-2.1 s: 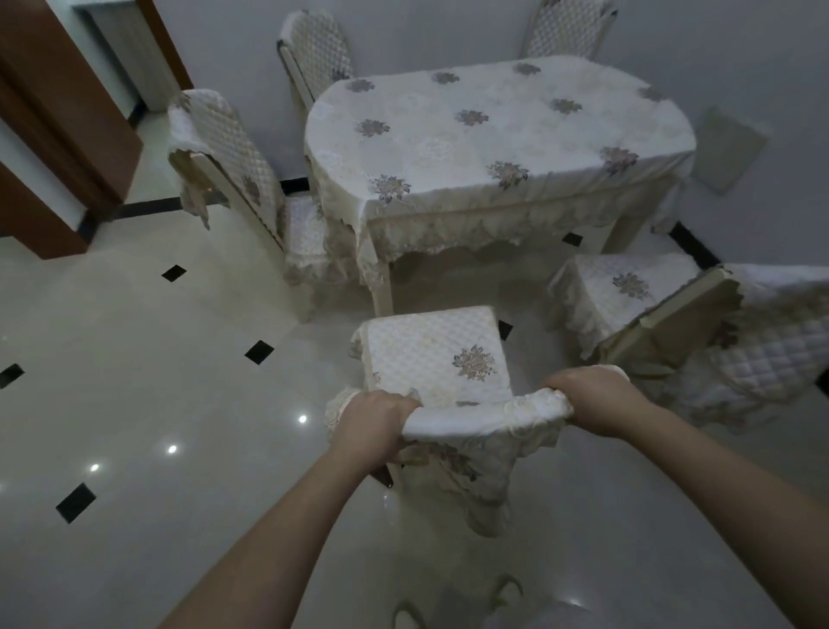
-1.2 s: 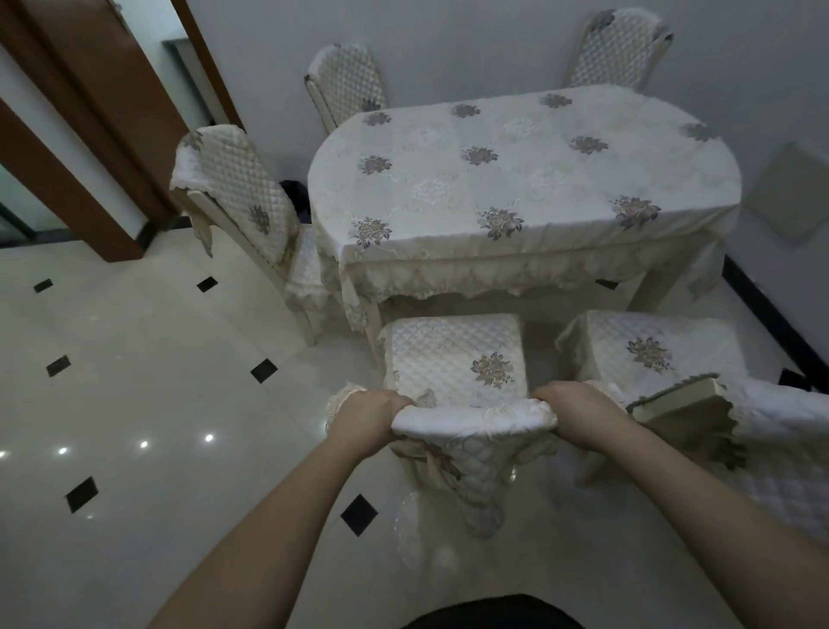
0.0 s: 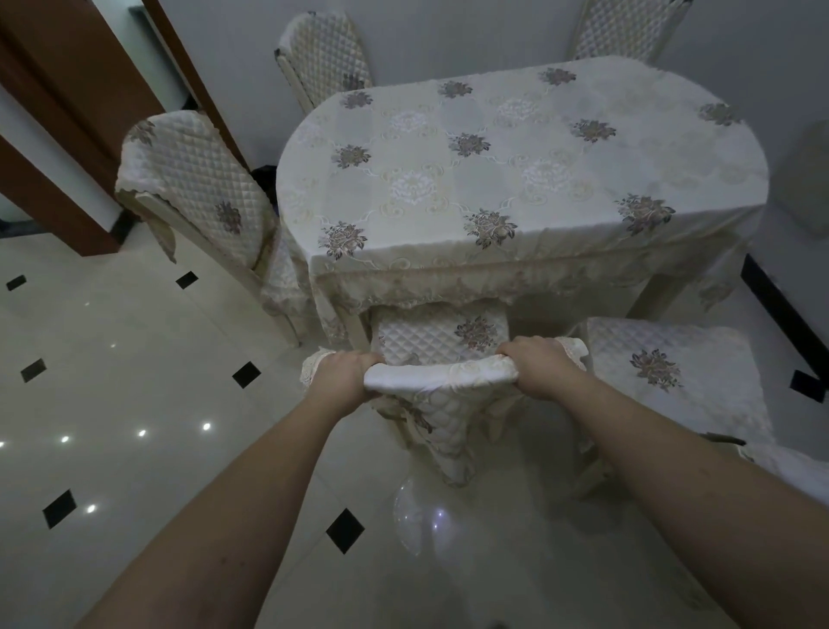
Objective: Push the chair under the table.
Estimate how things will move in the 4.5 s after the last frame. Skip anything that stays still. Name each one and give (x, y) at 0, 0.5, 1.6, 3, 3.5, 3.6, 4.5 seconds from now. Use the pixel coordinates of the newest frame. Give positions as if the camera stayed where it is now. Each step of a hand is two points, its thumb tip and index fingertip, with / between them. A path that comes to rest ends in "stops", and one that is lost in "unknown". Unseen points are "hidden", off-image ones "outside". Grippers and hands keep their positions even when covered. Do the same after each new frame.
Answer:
dining chair with white quilted cover: (440, 383) (442, 375) (452, 387) (507, 398) stops
dining chair with white quilted cover: (693, 402) (693, 402) (693, 402) (693, 402) (693, 402) (693, 402) (684, 448)
left hand: (379, 388)/(379, 379) (380, 379)/(380, 373) (387, 391)/(382, 346) outside outside outside outside
right hand: (511, 371)/(495, 355) (508, 357)/(498, 345) (558, 399)/(572, 353) unknown

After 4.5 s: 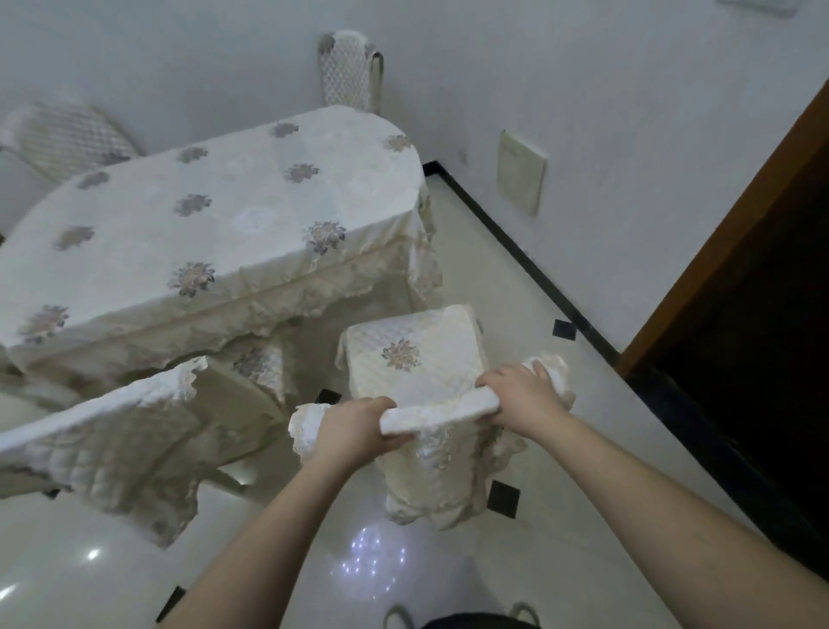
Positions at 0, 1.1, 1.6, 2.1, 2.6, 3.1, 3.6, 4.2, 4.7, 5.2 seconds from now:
dining chair with white quilted cover: (430, 415) (425, 420) (393, 431) (374, 413) (364, 382) (360, 360) (360, 347) (360, 343) (357, 345) (352, 344)
left hand: (416, 432)/(391, 418) (350, 421)/(360, 421) (320, 453)/(327, 446) (301, 424)/(308, 412) (289, 382)/(296, 377) (299, 358)/(302, 340) (301, 342)/(304, 330) (300, 343)/(302, 332) (296, 349)/(308, 334) (293, 347)/(304, 340)
right hand: (475, 415)/(474, 382) (488, 407)/(471, 390) (448, 409)/(432, 396) (423, 387)/(402, 370) (400, 348)/(385, 337) (388, 319)/(379, 309) (388, 306)/(377, 297) (392, 307)/(376, 299) (395, 309)/(381, 304) (397, 306)/(385, 302)

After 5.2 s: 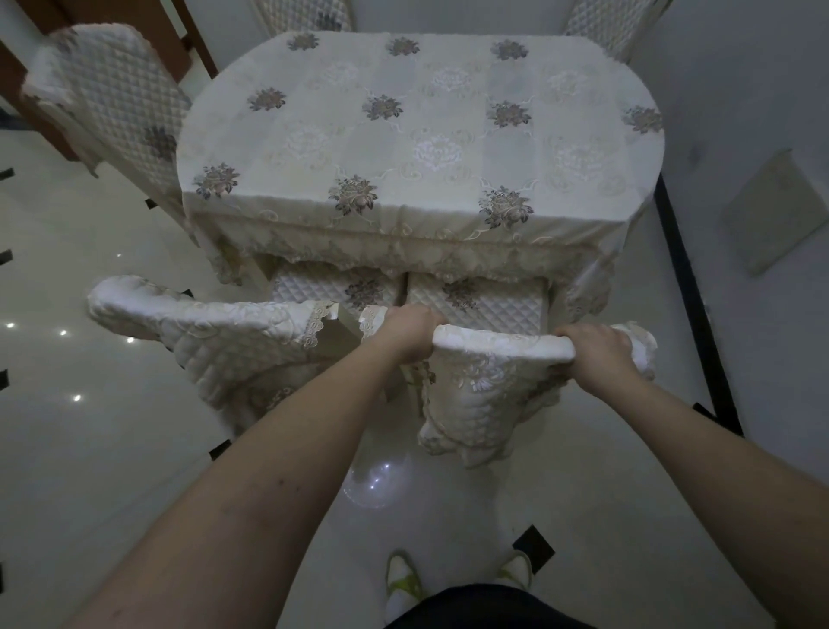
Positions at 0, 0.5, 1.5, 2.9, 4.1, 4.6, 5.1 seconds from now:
dining chair with white quilted cover: (486, 363) (485, 363) (477, 385) (576, 366) hidden hidden hidden
left hand: (426, 342)/(440, 338) (428, 342)/(442, 331) (425, 345)/(437, 333) outside outside outside/(806, 30) outside
right hand: (564, 356)/(551, 341) (561, 356)/(548, 337) (558, 383)/(584, 335) outside outside outside (820, 3)/outside

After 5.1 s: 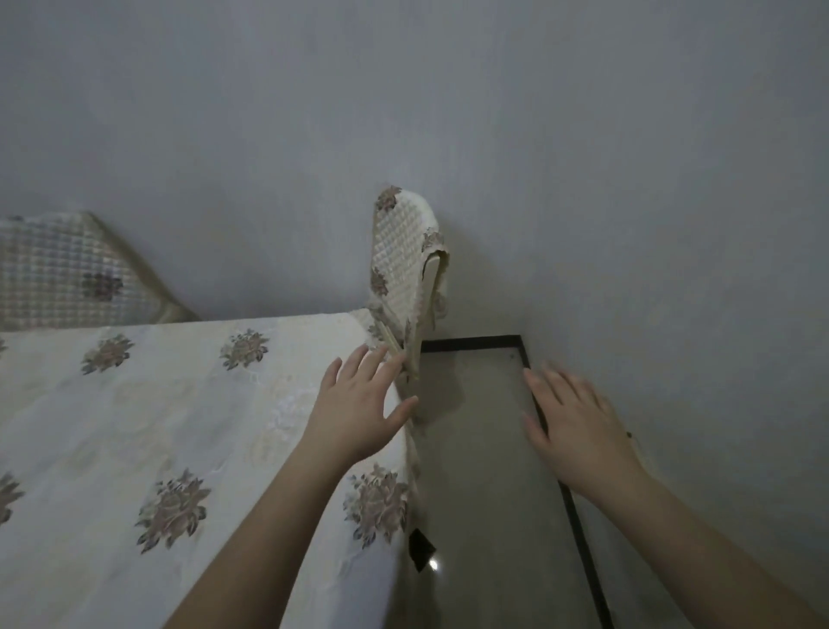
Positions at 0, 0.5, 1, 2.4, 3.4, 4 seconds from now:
dining chair with white quilted cover: (405, 270) (405, 270) (405, 270) (407, 259) (394, 256) (332, 250)
left hand: (414, 393)/(403, 347) (460, 243)/(444, 218) (430, 217)/(415, 202) (420, 213)/(414, 196) (410, 207)/(397, 195) (342, 194)/(323, 189)
right hand: (527, 413)/(533, 379) (518, 252)/(519, 237) (466, 213)/(467, 194) (418, 233)/(431, 221) (409, 231)/(415, 217) (355, 218)/(351, 205)

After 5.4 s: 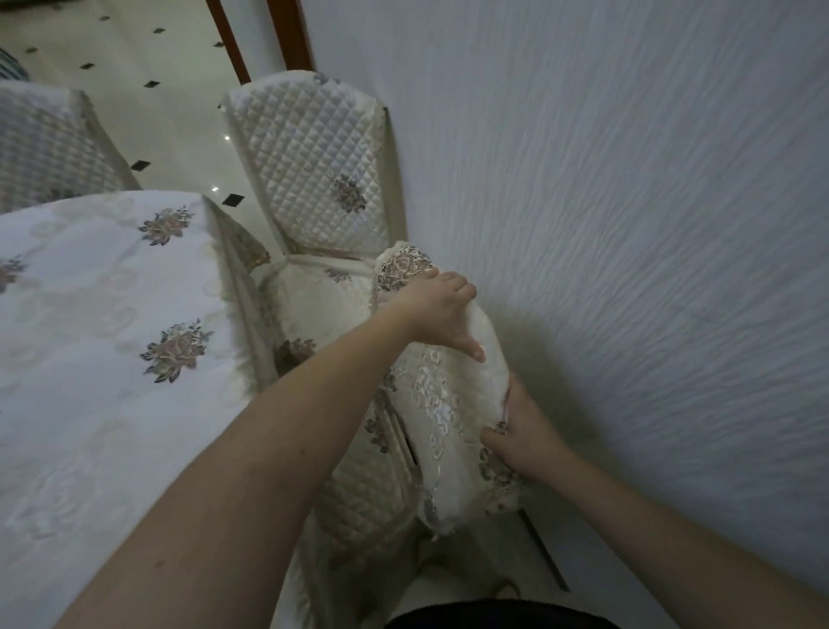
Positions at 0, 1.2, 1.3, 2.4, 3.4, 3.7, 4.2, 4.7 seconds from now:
dining chair with white quilted cover: (421, 409) (437, 409) (438, 407) (442, 450) (439, 459) (437, 451) (433, 441) (438, 446)
left hand: (485, 357)/(468, 298) (507, 496)/(476, 476) (506, 497)/(477, 477) (527, 538)/(497, 524) (481, 571)/(468, 520) (527, 468)/(488, 442) (524, 471)/(466, 431) (535, 467)/(479, 427)
right hand: (475, 429)/(488, 376) (482, 404)/(481, 377) (483, 402)/(483, 378) (500, 448)/(492, 419) (469, 400)/(491, 350) (457, 378)/(469, 330) (457, 379)/(461, 335) (466, 372)/(468, 323)

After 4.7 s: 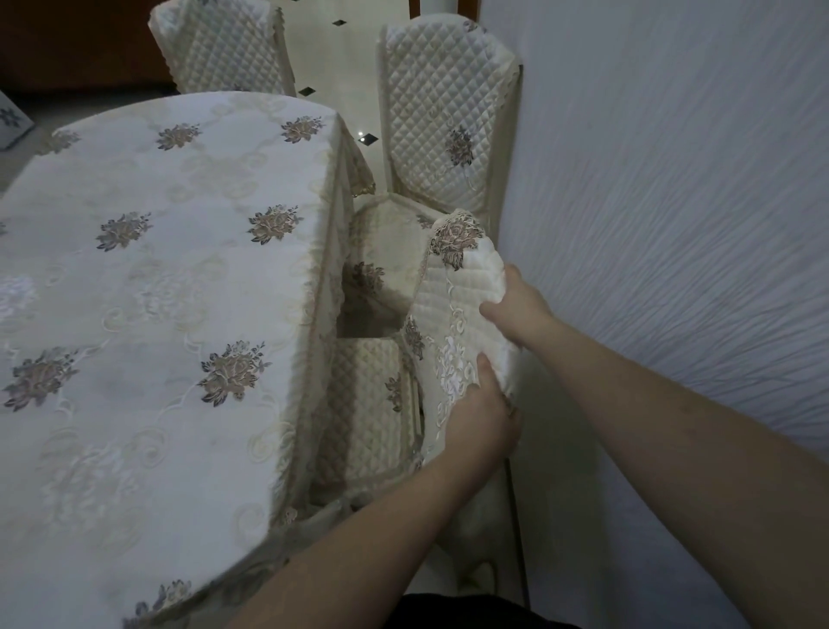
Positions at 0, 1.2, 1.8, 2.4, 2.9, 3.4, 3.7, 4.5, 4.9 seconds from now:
dining chair with white quilted cover: (434, 357) (435, 360) (436, 376) (420, 402) (419, 412) (422, 410) (393, 441) (393, 441) hidden
left hand: (508, 404)/(472, 352) (507, 414)/(473, 357) (402, 410)/(388, 379) (324, 504)/(318, 461) (315, 501)/(311, 455) (283, 508)/(282, 463) (172, 569)/(170, 498) outside unknown
right hand: (483, 305)/(504, 267) (479, 312)/(503, 283) (477, 312)/(504, 281) (470, 404)/(479, 396) (472, 416)/(479, 416) (466, 412)/(486, 407) (413, 437)/(456, 377) outside outside

